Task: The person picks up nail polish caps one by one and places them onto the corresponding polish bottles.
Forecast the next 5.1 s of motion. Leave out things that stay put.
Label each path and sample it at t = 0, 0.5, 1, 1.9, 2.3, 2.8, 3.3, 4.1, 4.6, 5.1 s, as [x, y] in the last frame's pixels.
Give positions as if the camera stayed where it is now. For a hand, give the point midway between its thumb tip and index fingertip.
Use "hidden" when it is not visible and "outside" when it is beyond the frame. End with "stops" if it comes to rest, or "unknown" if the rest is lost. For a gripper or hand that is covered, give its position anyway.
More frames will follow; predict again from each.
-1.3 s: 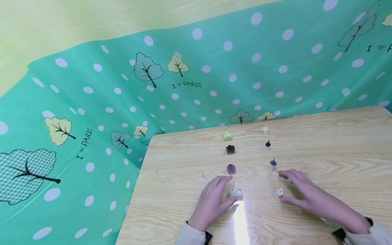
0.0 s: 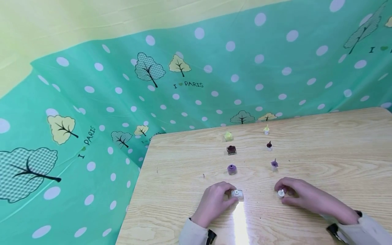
white cap with clear brush: [281, 194] [281, 193] [280, 192] [279, 186] [277, 185] [273, 182] [266, 183] [259, 185] [256, 186] [253, 187]
right hand: [277, 198] [277, 199] [276, 197] [276, 191] [275, 189] [270, 186] [263, 187] [255, 190] [252, 190] [248, 192]

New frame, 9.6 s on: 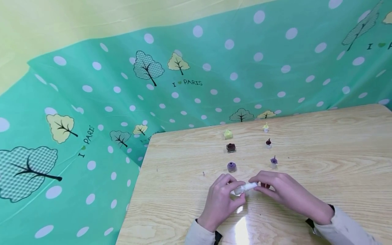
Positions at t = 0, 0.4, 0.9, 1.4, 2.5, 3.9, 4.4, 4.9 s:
white cap with clear brush: [251, 186] [251, 186] [250, 187] [252, 184] [250, 186] [247, 185] [244, 187] [244, 189]
right hand: [251, 189] [252, 190] [252, 187] [251, 186] [253, 189] [258, 184] [264, 184] [268, 185]

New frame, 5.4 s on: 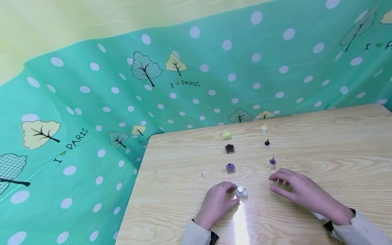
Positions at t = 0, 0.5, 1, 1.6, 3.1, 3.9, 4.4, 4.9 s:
white cap with purple brush: [273, 163] [273, 163] [273, 163] [273, 163] [273, 163] [270, 159] [267, 157] [263, 159]
left hand: [236, 196] [227, 186] [224, 178] [224, 173] [227, 170] stops
right hand: [269, 186] [275, 178] [277, 172] [274, 166] [270, 169] [269, 164] [268, 163] [263, 164]

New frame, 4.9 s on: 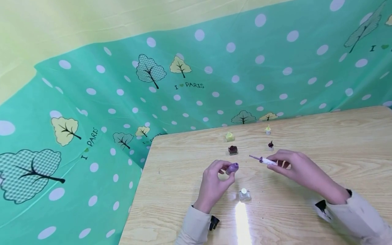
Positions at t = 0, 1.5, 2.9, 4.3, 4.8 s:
purple nail polish bottle: [232, 168] [236, 171] [241, 176] stops
white cap with purple brush: [267, 161] [260, 169] [254, 173] stops
left hand: [232, 171] [235, 174] [241, 178] stops
right hand: [267, 166] [258, 174] [253, 178] stops

